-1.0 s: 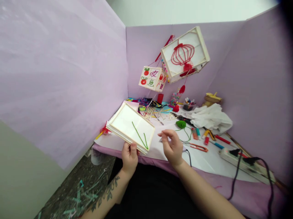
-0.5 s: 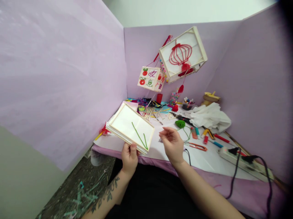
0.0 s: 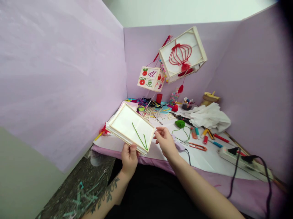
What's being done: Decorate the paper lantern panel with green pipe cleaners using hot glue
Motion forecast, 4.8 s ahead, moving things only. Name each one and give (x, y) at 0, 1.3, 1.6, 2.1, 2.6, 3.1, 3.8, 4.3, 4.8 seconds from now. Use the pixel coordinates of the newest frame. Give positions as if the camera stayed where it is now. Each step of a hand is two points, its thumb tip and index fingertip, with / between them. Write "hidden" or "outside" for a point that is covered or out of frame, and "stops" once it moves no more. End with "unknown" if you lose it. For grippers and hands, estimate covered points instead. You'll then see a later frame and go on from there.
right hand: (155, 132)/(156, 129) (154, 135)/(153, 134) (154, 135)/(153, 134) (152, 143)/(147, 139) (152, 143)/(148, 131) (147, 147)/(145, 135) (148, 147)/(148, 138) (150, 138)/(149, 138) (187, 137)/(184, 136)

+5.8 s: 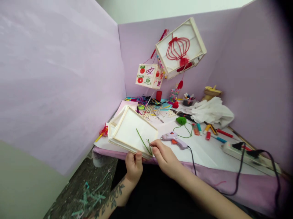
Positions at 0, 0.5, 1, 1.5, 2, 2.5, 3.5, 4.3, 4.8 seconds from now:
wood-framed white paper lantern: (133, 131) (133, 137) (131, 142) (129, 148) (130, 148) (129, 146) (131, 147) (130, 146) (128, 139)
orange utility knife: (152, 146) (150, 150) (154, 149) (146, 164) (155, 160) (153, 155) (151, 154) (157, 158) (183, 150)
left hand: (139, 153)/(140, 157) (142, 159)/(143, 161) (144, 159)/(145, 163) (128, 163)/(128, 170) (129, 161)/(128, 155) (136, 163)/(129, 149) (136, 164)/(133, 154) (135, 163)/(129, 150) (130, 150)/(126, 143)
right hand: (153, 148)/(150, 149) (151, 153)/(156, 157) (155, 152)/(158, 156) (145, 166)/(144, 165) (154, 164)/(156, 168) (152, 157)/(155, 166) (150, 157)/(154, 166) (152, 160)/(158, 168) (190, 138)/(190, 136)

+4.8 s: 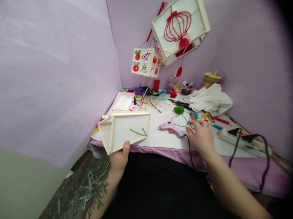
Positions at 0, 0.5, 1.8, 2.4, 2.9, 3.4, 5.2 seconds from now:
wood-framed white paper lantern: (125, 131) (127, 132) (128, 133) (128, 133) (127, 125) (132, 126) (131, 113)
orange utility knife: (180, 138) (202, 131) stops
left hand: (127, 141)/(123, 135) (132, 144)/(128, 136) (132, 145)/(128, 135) (130, 144)/(126, 137) (121, 135)/(121, 133) (123, 134)/(125, 134) (126, 119)/(123, 126)
right hand: (187, 126)/(187, 124) (144, 133)/(142, 135) (145, 132)/(143, 135) (150, 130)/(148, 133) unknown

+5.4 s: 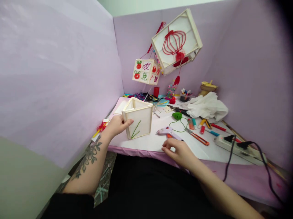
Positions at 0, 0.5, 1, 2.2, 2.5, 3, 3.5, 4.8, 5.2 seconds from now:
left hand: (131, 121)/(125, 125) (131, 135)/(128, 132) (130, 134)/(127, 133) (130, 134)/(127, 131) (130, 134)/(127, 132) (131, 134)/(128, 133) (144, 142)/(143, 138) (137, 129)/(130, 126) (137, 128)/(129, 125)
right hand: (164, 146)/(169, 153) (139, 133)/(144, 137) (143, 128)/(147, 134) (158, 142)/(153, 141) (162, 108)/(162, 109) (158, 102)/(159, 102) (145, 136)/(147, 137) (144, 127)/(142, 125) (154, 141)/(151, 139)

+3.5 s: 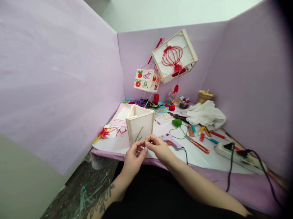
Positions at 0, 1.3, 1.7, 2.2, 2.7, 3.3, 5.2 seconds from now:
left hand: (145, 149)/(144, 145) (138, 136)/(131, 133) (138, 134)/(130, 131) (136, 135)/(130, 130) (138, 134)/(131, 131) (137, 135)/(129, 129) (136, 137)/(129, 132)
right hand: (146, 143)/(148, 143) (145, 134)/(143, 132) (155, 148)/(152, 146) (139, 139)/(132, 135) (141, 135)/(136, 132) (142, 135)/(137, 132) (174, 127)/(176, 127)

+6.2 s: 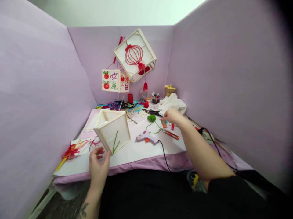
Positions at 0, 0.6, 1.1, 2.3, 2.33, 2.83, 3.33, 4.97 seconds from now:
lilac hot glue gun: (147, 137) (147, 137) (147, 137) (154, 137) (155, 136) (161, 132) (159, 132) (157, 141)
left hand: (109, 151)/(102, 148) (109, 144)/(103, 142) (133, 150)/(132, 140) (116, 122)/(119, 123) (114, 125)/(117, 126) (124, 153)/(126, 154) (126, 149)/(128, 144) (111, 160)/(111, 159)
right hand: (164, 119)/(165, 119) (163, 119)/(162, 119) (148, 130)/(147, 131) (160, 140)/(158, 136) (161, 139)/(159, 135) (172, 129)/(170, 127) (164, 131)/(165, 128) (152, 125)/(154, 126)

